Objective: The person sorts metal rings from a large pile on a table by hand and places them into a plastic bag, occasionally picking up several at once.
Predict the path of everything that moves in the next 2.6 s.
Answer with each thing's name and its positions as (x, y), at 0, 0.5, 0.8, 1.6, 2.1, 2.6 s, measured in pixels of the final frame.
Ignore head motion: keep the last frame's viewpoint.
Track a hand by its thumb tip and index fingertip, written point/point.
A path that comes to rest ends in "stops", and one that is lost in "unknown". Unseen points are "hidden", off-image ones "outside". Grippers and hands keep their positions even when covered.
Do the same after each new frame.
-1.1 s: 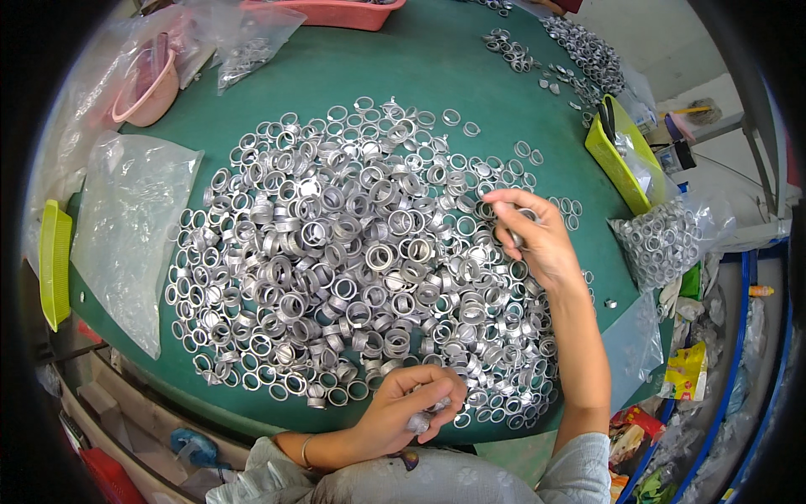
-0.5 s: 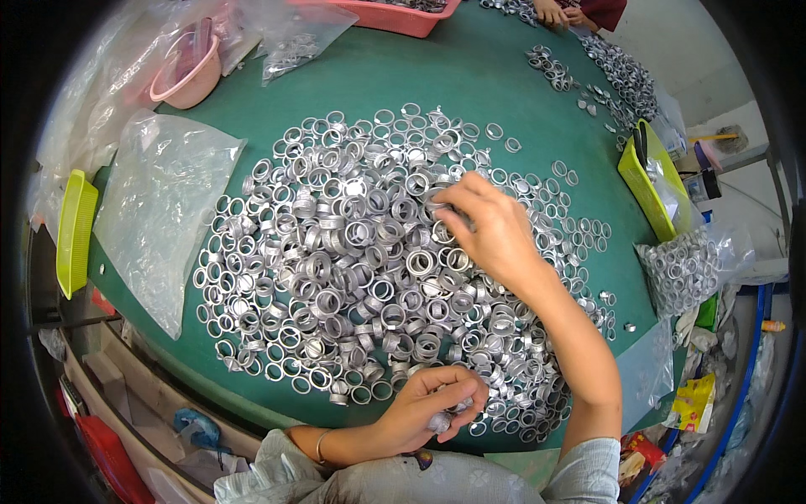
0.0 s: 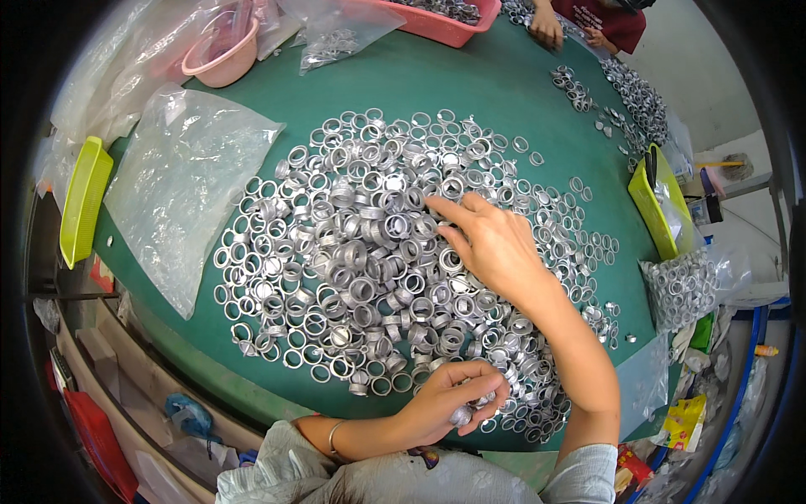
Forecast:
small bunch of metal rings: (466, 411) outside (374, 488) (353, 410) (317, 396) (321, 404)
handful of metal rings: hidden hidden hidden hidden (398, 256) (474, 298)
left hand: (494, 376)/(504, 397) outside outside (386, 414)/(391, 409) (339, 376)/(341, 374) (343, 379)/(343, 376)
right hand: (448, 231)/(442, 207) (491, 258)/(490, 247) (434, 239)/(439, 226) (381, 198)/(394, 195) (372, 267)/(382, 247) (501, 284)/(475, 267)

